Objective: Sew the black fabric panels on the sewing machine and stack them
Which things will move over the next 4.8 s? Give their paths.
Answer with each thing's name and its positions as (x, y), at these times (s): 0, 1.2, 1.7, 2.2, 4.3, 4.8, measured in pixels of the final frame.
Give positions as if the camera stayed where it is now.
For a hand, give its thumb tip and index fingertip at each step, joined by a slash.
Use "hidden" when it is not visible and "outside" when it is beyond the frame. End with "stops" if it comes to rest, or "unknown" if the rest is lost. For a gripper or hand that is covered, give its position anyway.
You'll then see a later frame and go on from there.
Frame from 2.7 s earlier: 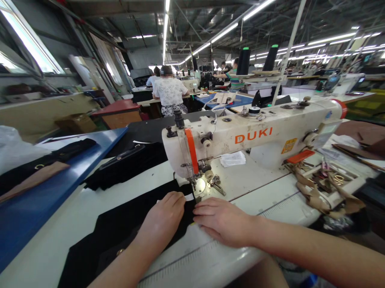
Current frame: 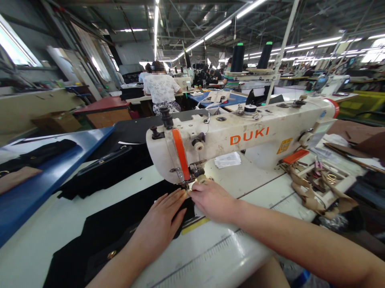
black fabric panel: (119, 232) (102, 247) outside (54, 147) (103, 169) (103, 169)
white label strip: (170, 198) (174, 199) (134, 236) (103, 123) hidden hidden
small metal thread snips: hidden (190, 201) (189, 209) (188, 208) (188, 216) (186, 209)
left hand: (184, 210)/(189, 195) (176, 216)/(182, 199) outside/(104, 265) (98, 148)/(91, 139) unknown
right hand: (193, 199)/(192, 200) (195, 204)/(194, 207) (195, 209)/(191, 213) (194, 209)/(189, 216) (195, 218)/(188, 220) (196, 211)/(191, 217)

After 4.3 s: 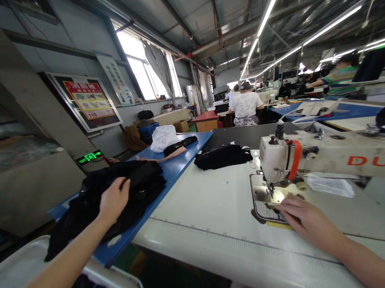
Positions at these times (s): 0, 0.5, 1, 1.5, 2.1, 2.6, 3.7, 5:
black fabric panel: (123, 188) (201, 204) (226, 197) (229, 194) (231, 192) (232, 197) (223, 197) (224, 194)
white label strip: hidden hidden hidden hidden (332, 175) (272, 205) (262, 197) (254, 193)
left hand: (132, 177)/(131, 176) (226, 211)/(233, 211) (255, 218)/(258, 202) unknown
right hand: (282, 211)/(273, 210) (283, 206)/(277, 209) (286, 201)/(279, 201) (335, 184)/(337, 190) (339, 183)/(339, 189) (272, 207)/(273, 210) (272, 224)/(268, 217) (275, 204)/(273, 205)

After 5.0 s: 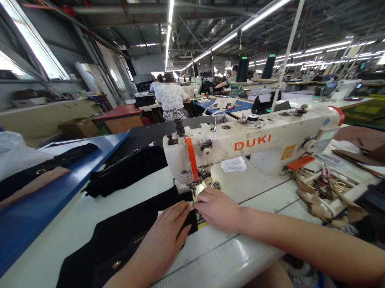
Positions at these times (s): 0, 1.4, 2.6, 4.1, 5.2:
black fabric panel: (128, 238) (136, 229) (139, 220) (91, 153) (124, 168)
white label strip: (174, 210) (180, 202) (179, 198) (135, 132) hidden
left hand: (189, 223)/(193, 208) (193, 216)/(197, 200) (192, 211)/(196, 196) (127, 159)/(124, 150) outside
right hand: (197, 211)/(197, 211) (201, 198)/(201, 198) (201, 203)/(201, 204) (202, 209)/(200, 217) (203, 215)/(196, 217)

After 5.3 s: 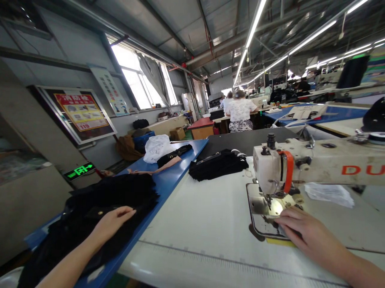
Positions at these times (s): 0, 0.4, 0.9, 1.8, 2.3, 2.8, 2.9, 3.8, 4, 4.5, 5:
black fabric panel: (97, 216) (176, 216) (218, 214) (224, 202) (225, 209) (220, 208) (220, 207) (223, 204) stops
white label strip: hidden hidden hidden (329, 183) (277, 215) (260, 207) (259, 207) (254, 200) (268, 206) (267, 207) (252, 203)
left hand: (135, 209)/(133, 216) (204, 219)/(209, 221) (256, 227)/(259, 209) (258, 224)/(258, 202) (265, 235)/(282, 225) (254, 205)/(257, 209) (253, 207)/(259, 210) (263, 209)/(268, 214) (265, 211)/(269, 213) (264, 210)/(269, 213) (265, 222)/(270, 212)
right hand: (282, 225)/(273, 225) (282, 220)/(275, 226) (281, 218)/(276, 221) (337, 190)/(336, 198) (270, 228)/(276, 237) (273, 235)/(266, 228) (272, 236)/(266, 230) (274, 236)/(267, 231) (274, 236)/(268, 232) (274, 236)/(268, 232) (273, 215)/(273, 215)

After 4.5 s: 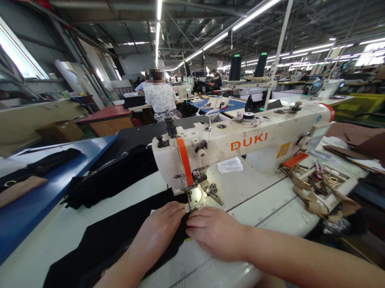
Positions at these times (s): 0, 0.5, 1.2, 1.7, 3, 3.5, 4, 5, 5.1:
black fabric panel: (119, 240) (118, 244) (126, 238) (129, 234) (118, 243) (106, 200) (97, 164) (106, 178) (106, 178)
white label strip: (185, 208) (169, 212) (173, 206) (174, 203) (181, 202) (155, 175) (128, 149) hidden hidden
small metal thread snips: hidden hidden hidden hidden hidden (190, 214) (189, 216) (191, 221) (190, 222)
left hand: (180, 215)/(189, 213) (184, 228)/(189, 211) (189, 220)/(193, 203) (190, 219)/(193, 200) (183, 226)/(187, 204) unknown
right hand: (192, 240)/(187, 238) (192, 213)/(193, 213) (195, 206)/(197, 208) (196, 206)/(198, 208) (198, 209)/(197, 212) (198, 217)/(197, 223) (198, 215)/(193, 224) (199, 226)/(192, 228) (199, 226)/(193, 228)

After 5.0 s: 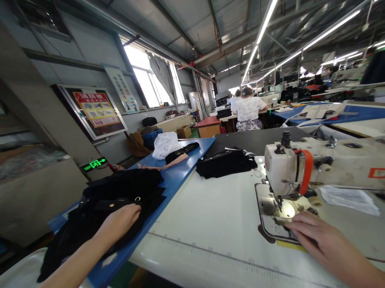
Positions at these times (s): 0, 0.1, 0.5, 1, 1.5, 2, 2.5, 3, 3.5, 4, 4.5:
black fabric panel: (105, 212) (104, 211) (141, 200) (230, 209) (227, 204) (231, 200) (233, 198) (237, 198) (235, 203) (228, 204) (229, 202)
white label strip: hidden hidden hidden hidden hidden hidden (346, 188) (349, 188) (281, 209) (270, 204) (274, 204)
left hand: (144, 212)/(146, 211) (141, 205)/(142, 205) (178, 204)/(186, 197) (270, 235)/(274, 235) (272, 223)/(273, 205) (271, 219)/(271, 201) (271, 219)/(270, 202) (269, 216)/(269, 197) (275, 220)/(287, 211) (264, 204)/(270, 209) (268, 207)/(275, 212)
right hand: (293, 230)/(283, 229) (293, 231)/(284, 229) (294, 226)/(284, 230) (292, 222)/(286, 224) (291, 224)/(287, 227) (363, 203)/(362, 208) (363, 204)/(364, 208) (370, 199)/(371, 205) (277, 217)/(282, 223) (284, 236)/(278, 231) (285, 234)/(277, 230)

